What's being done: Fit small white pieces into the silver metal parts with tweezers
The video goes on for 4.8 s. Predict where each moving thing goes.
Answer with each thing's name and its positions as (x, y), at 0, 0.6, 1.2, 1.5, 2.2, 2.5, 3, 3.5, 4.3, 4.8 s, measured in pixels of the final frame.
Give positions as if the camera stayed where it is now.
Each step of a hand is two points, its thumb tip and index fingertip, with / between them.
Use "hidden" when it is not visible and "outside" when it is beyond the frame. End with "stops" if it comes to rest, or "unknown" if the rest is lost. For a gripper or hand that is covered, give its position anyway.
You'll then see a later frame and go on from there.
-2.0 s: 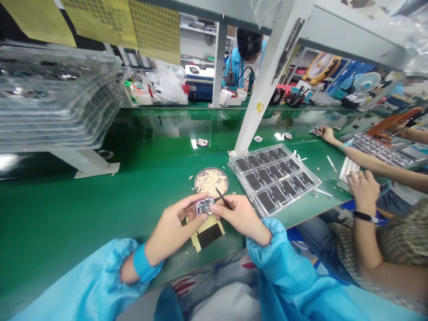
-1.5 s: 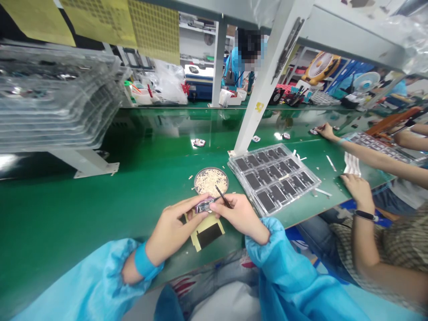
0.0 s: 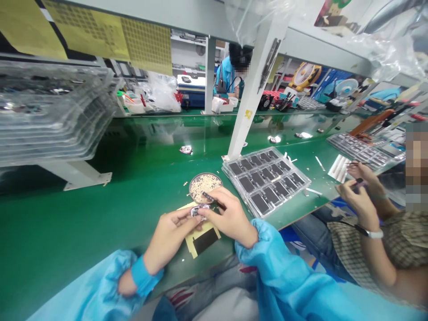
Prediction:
black tweezers: (214, 201) (219, 203) (209, 207) (224, 195) (238, 199) (225, 212) (211, 218) (217, 210) (220, 211) (221, 212)
small pink metal casing: (199, 211) (196, 213) (195, 211) (181, 195) (145, 170) (128, 158) stops
small pink metal casing: (185, 150) (185, 150) (185, 150) (185, 150) (187, 176) (188, 191) (183, 217) stops
left hand: (203, 216)/(205, 211) (200, 215)/(202, 209) (197, 214)/(198, 215) (178, 193)/(177, 186) unknown
right hand: (200, 212)/(204, 203) (208, 208)/(207, 206) (202, 209)/(203, 207) (219, 195)/(216, 197) (227, 205)/(223, 207) (214, 221)/(213, 218) (199, 230)/(199, 228) (206, 214)/(205, 211) (207, 217)/(206, 213) (209, 218)/(213, 216)

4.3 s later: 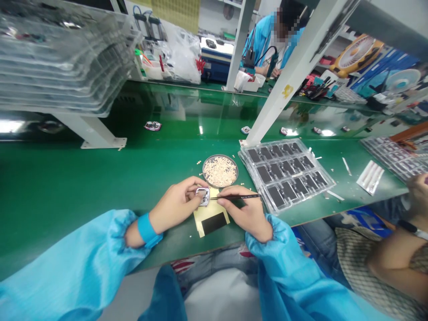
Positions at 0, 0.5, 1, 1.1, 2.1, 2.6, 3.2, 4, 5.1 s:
black tweezers: (235, 197) (237, 199) (236, 203) (236, 203) (290, 192) (354, 128) hidden hidden (280, 168)
small pink metal casing: (203, 196) (204, 196) (208, 194) (208, 194) (223, 199) (213, 210) (193, 211) (195, 204) (235, 204)
clear plastic tray with black compartments: (286, 172) (286, 172) (286, 172) (286, 172) (285, 168) (294, 103) hidden hidden hidden
left hand: (205, 195)/(208, 188) (208, 194)/(208, 188) (211, 195)/(208, 186) (211, 195)/(208, 186) (216, 197)/(207, 188) (215, 198)/(210, 187) (208, 193)/(207, 185) (208, 191)/(208, 185) (220, 188)/(227, 191)
right hand: (220, 201)/(220, 196) (223, 202)/(226, 201) (218, 208)/(220, 202) (218, 207)/(219, 203) (277, 198)/(285, 197) unknown

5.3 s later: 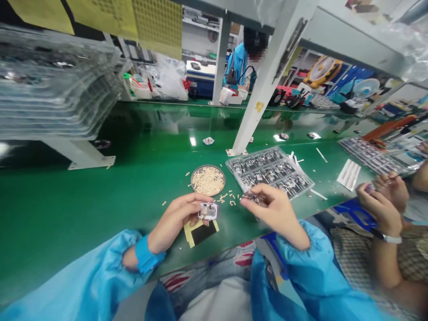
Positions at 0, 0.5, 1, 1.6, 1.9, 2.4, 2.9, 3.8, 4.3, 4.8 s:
black tweezers: (259, 200) (232, 206) (231, 202) (230, 203) (229, 202) (229, 201) (230, 200) (227, 198) (226, 196) (223, 198)
small circuit board: (249, 196) (210, 207) stops
left hand: (206, 204)/(212, 201) (207, 212)/(213, 198) (211, 214)/(212, 195) (213, 213)/(211, 193) (212, 211)/(212, 195) (211, 210)/(212, 192) (212, 209)/(211, 193) (213, 211)/(217, 197) (212, 210)/(217, 196) (211, 208)/(212, 202)
right hand: (243, 200)/(248, 197) (216, 209)/(219, 216) (216, 203)/(221, 213) (216, 203)/(223, 215) (215, 202)/(222, 214) (215, 202)/(219, 214) (214, 204)/(221, 201) (208, 210)/(213, 196) (205, 210)/(215, 207) (207, 205)/(218, 210)

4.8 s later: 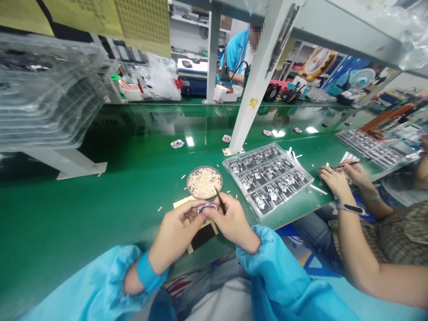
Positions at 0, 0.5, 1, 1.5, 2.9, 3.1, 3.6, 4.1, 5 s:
black tweezers: (220, 201) (223, 199) (223, 198) (216, 208) (230, 199) (228, 192) (226, 204) (244, 197) (225, 205)
small pink metal casing: (207, 209) (204, 211) (205, 213) (205, 213) hidden (114, 161) stops
small silver-blue metal casing: (177, 144) (177, 144) (177, 144) (177, 144) (177, 144) (158, 145) (194, 215) (216, 244) (196, 216)
small circuit board: (207, 210) (204, 211) (204, 213) hidden hidden hidden (114, 163) stops
left hand: (208, 211)/(209, 205) (207, 211)/(207, 204) (205, 211)/(207, 203) (203, 213)/(207, 202) (154, 146)/(144, 138) (166, 147)/(160, 147) (195, 206)/(197, 199) (220, 260)/(222, 232) (201, 211)/(200, 207)
right hand: (203, 209)/(215, 213) (212, 203)/(212, 204) (213, 204)/(211, 202) (207, 215)/(205, 207) (228, 195)/(221, 204) (221, 199)/(220, 206) (214, 213)/(216, 210) (237, 197)/(237, 199) (212, 216)/(214, 214)

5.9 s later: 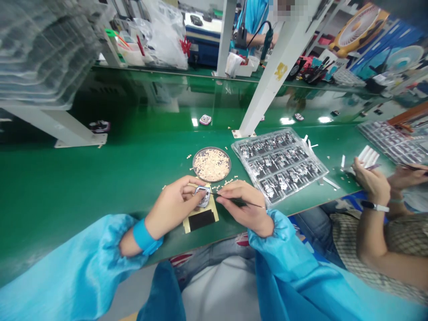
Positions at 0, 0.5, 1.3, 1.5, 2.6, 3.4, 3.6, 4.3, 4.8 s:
black tweezers: (235, 199) (236, 201) (240, 200) (239, 199) (279, 162) (287, 164) (280, 176) (230, 193) (231, 190)
small circuit board: hidden hidden hidden hidden (271, 165) (279, 159) (259, 173) (209, 193) (208, 193)
left hand: (210, 191)/(205, 187) (209, 192)/(205, 186) (206, 188)/(204, 186) (207, 188)/(204, 185) (214, 197)/(208, 189) (213, 197)/(209, 194) (206, 188)/(211, 186) (207, 205)/(211, 183) (210, 204)/(211, 183)
right hand: (220, 200)/(221, 200) (219, 202)/(217, 199) (220, 205)/(221, 198) (219, 205)/(222, 199) (268, 165)/(273, 167) (275, 160)/(278, 154) (259, 176)/(261, 170) (212, 201)/(214, 206) (215, 196)/(218, 206)

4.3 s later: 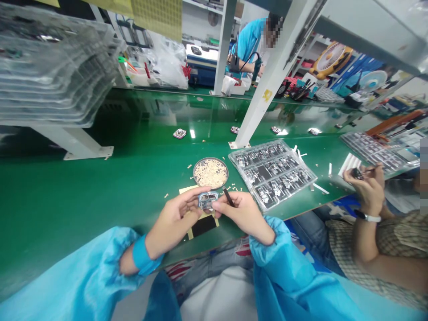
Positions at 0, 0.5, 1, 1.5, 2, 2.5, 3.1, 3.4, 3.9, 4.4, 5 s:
black tweezers: (229, 198) (230, 196) (226, 194) (227, 192) (231, 194) (226, 195) (226, 194) (224, 193) (227, 192) (219, 198) (220, 187)
small circuit board: (209, 199) (209, 199) (207, 197) (206, 196) (206, 194) (208, 197) (210, 200) (209, 200) (205, 198) (203, 198) (202, 195)
left hand: (208, 209)/(212, 189) (211, 209)/(211, 190) (210, 203)/(208, 186) (212, 203)/(209, 185) (211, 200)/(206, 183) (212, 204)/(212, 187) (212, 206)/(214, 191) (209, 204)/(213, 192) (204, 201)/(209, 191) (204, 202)/(209, 192) (201, 197)/(202, 188)
right hand: (212, 205)/(214, 211) (215, 201)/(218, 211) (212, 200)/(217, 191) (210, 201)/(213, 191) (214, 200)/(216, 189) (210, 200)/(215, 187) (206, 202)/(213, 197) (205, 201)/(210, 200) (209, 197)/(211, 190) (210, 202)/(208, 198) (209, 195)/(210, 187)

